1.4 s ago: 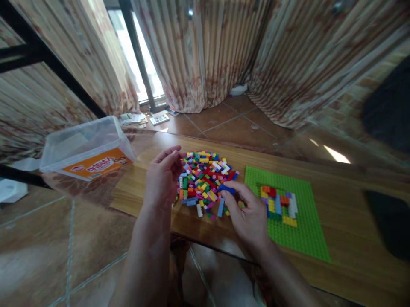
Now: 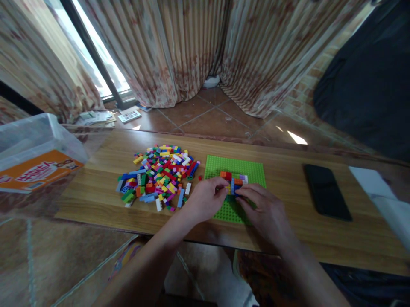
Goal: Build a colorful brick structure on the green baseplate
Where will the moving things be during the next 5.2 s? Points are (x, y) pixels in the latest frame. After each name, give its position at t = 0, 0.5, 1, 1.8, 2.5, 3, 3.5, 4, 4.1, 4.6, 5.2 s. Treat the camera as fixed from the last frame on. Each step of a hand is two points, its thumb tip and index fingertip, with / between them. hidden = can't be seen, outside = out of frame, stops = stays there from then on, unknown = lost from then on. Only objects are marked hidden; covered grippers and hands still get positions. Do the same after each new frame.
tiny yellow brick: (187, 203) (187, 203) (187, 203) (187, 203) (187, 203) (187, 204) hidden hidden hidden (220, 178) (255, 186)
left hand: (226, 190)/(232, 191) (227, 190)/(233, 192) (236, 188)/(231, 190) (232, 185)/(230, 193) (186, 148)/(192, 159) (147, 140)/(160, 150) (155, 151)/(159, 159) (201, 186)/(197, 198) (204, 185)/(199, 198) (220, 176)/(219, 188) (228, 180)/(229, 181)
right hand: (240, 197)/(234, 194) (241, 194)/(239, 189) (241, 193)/(238, 189) (260, 181)/(253, 180) (246, 183)/(242, 185) (188, 205)/(185, 206) (187, 199)/(183, 199) (205, 187)/(198, 178) (208, 187)/(200, 179) (224, 182)/(216, 173) (255, 187)/(252, 185)

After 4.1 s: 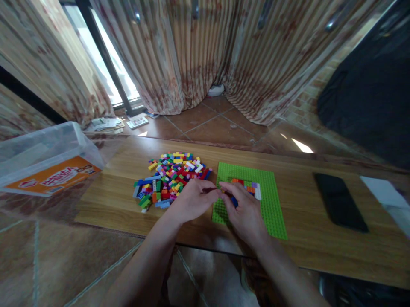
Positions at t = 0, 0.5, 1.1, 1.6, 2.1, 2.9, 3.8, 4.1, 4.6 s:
tiny yellow brick: hidden (237, 185) (269, 194) (261, 201) (264, 201) (260, 199) (270, 199) (274, 198) (262, 203)
left hand: (221, 192)/(216, 205) (236, 184)/(235, 196) (244, 188)/(244, 188) (244, 187)/(245, 187) (244, 188)/(245, 189) (244, 192)/(251, 193) (261, 199)/(259, 208) (244, 188)/(243, 197) (240, 192)/(242, 193)
right hand: (224, 194)/(216, 186) (241, 189)/(232, 181) (270, 195)/(266, 192) (261, 201)/(258, 201) (263, 199)/(261, 201) (259, 197)/(261, 202) (255, 205)/(249, 203) (271, 199)/(270, 198) (262, 204)/(260, 204)

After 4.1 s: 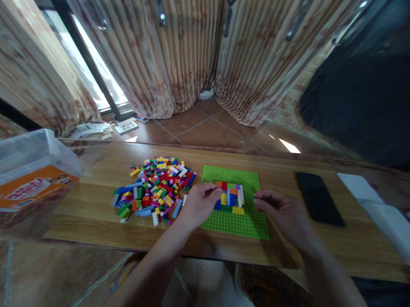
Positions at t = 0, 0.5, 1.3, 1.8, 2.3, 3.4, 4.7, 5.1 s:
tiny yellow brick: (255, 200) (244, 206) (244, 205) (244, 205) hidden hidden hidden hidden
long light blue brick: (177, 208) (177, 208) (177, 208) (177, 208) (177, 208) (177, 208) (180, 203) (227, 188)
left hand: (225, 192)/(225, 201) (223, 196)/(226, 197) (223, 197)/(227, 198) (223, 198)/(225, 198) (223, 200)/(229, 198) (183, 170)/(182, 166) (171, 168)/(172, 165) (177, 168)/(178, 167)
right hand: (252, 201)/(252, 200) (244, 207)/(243, 207) (243, 202)/(245, 207) (242, 202)/(245, 209) (248, 196)/(243, 198) (184, 208)/(178, 202) (175, 214)/(179, 196) (221, 197)/(225, 181)

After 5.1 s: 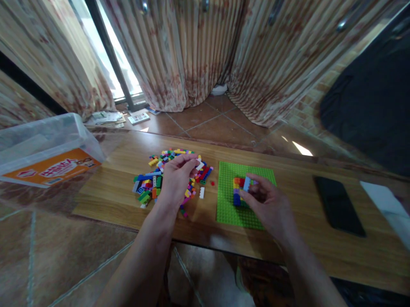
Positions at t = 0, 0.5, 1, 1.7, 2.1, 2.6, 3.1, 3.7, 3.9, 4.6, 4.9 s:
long light blue brick: (247, 184) (259, 197) stops
left hand: (201, 160)/(200, 158) (208, 162)/(206, 160) (211, 164)/(210, 162) (210, 163)/(210, 161) (210, 164)/(210, 162) (215, 165)/(215, 164) (212, 164)/(212, 162) (203, 161)/(203, 160) (191, 156)/(191, 154) (153, 151)/(154, 149) (143, 151)/(145, 149)
right hand: (240, 192)/(244, 177) (255, 204)/(252, 191) (254, 204)/(251, 189) (271, 190)/(270, 183) (257, 191)/(267, 185) (257, 193)/(261, 186) (257, 197)/(263, 185) (258, 198)/(263, 186) (268, 186)/(269, 181) (186, 197)/(182, 189) (187, 190)/(185, 187)

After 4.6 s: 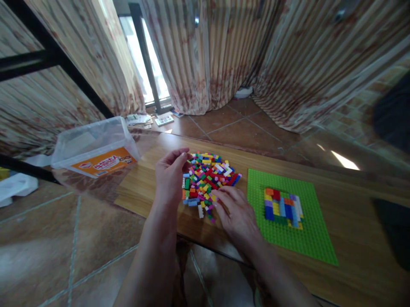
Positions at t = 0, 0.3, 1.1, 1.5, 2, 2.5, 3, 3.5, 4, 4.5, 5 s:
small lime green brick: hidden hidden hidden hidden hidden (229, 186) (319, 193) (327, 220) (322, 222) (294, 219) (290, 218)
small orange brick: (184, 194) (184, 194) (184, 194) (183, 195) (210, 178) (226, 181) (251, 191) (271, 202) (282, 215) (276, 208) (279, 229)
left hand: (190, 154)/(190, 152) (181, 154)/(182, 151) (172, 153)/(173, 150) (172, 152)/(173, 150) (216, 184)/(217, 185) (234, 186)/(236, 188) (260, 195)/(257, 196) (280, 211)/(273, 210) (286, 220)/(288, 220) (275, 211)/(277, 211) (280, 222)/(287, 228)
right hand: (216, 201)/(211, 193) (216, 195)/(213, 191) (190, 201)/(189, 190) (182, 199)/(183, 191) (210, 186)/(209, 178) (227, 191)/(225, 183) (320, 196)/(316, 188) (325, 217)/(322, 210) (319, 227)/(311, 219) (293, 224)/(292, 219) (300, 224)/(293, 218)

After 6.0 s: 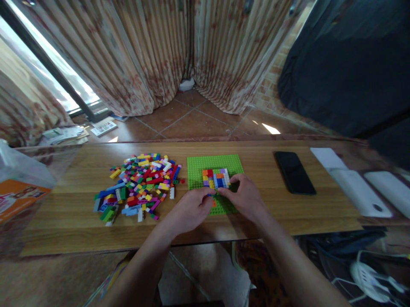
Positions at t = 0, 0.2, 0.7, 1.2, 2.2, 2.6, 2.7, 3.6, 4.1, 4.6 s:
small orange brick: (213, 204) (211, 201) (211, 190) (179, 176) hidden hidden hidden hidden hidden hidden
light blue brick: hidden hidden hidden hidden (128, 215) (128, 216) (129, 216) (141, 194) (154, 190) (154, 193)
thin light blue brick: hidden hidden hidden hidden hidden (123, 216) (123, 217) (141, 196) (141, 192) (154, 186)
left hand: (212, 199)/(218, 206) (210, 196)/(217, 199) (210, 189)/(214, 188) (178, 177)/(185, 180) (124, 186)/(142, 177) (97, 182)/(110, 174) (95, 182)/(108, 175) (143, 184)/(145, 193) (141, 179)/(143, 188) (147, 185)/(155, 182)
right hand: (220, 188)/(229, 183) (220, 188)/(229, 183) (241, 175)/(237, 179) (193, 199)/(191, 203) (148, 208)/(144, 207) (134, 219)/(130, 214) (133, 218)/(131, 216) (139, 197)/(145, 193) (155, 193)/(153, 185) (156, 192)/(152, 183)

